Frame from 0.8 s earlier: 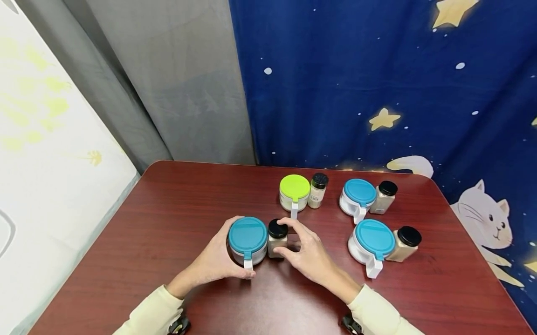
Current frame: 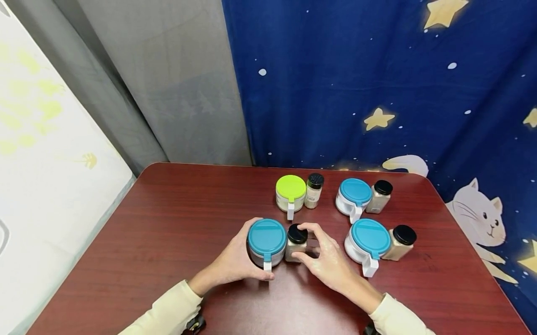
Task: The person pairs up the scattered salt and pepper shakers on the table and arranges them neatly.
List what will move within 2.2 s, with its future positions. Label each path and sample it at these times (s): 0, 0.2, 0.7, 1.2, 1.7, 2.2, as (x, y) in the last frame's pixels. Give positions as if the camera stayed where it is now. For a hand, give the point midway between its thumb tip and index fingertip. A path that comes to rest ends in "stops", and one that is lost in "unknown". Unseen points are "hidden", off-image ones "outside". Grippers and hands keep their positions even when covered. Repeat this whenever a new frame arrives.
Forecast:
seasoning pot with blue lid: (267, 243) (271, 243) (281, 236) (286, 234) (290, 236) (291, 236)
square spice shaker with black cap: (296, 243) (300, 242) (308, 238) (314, 237) (317, 238) (318, 238)
left hand: (265, 247) (268, 246) (279, 240) (283, 238) stops
right hand: (289, 242) (293, 241) (303, 237) (308, 236) (312, 236) (313, 236)

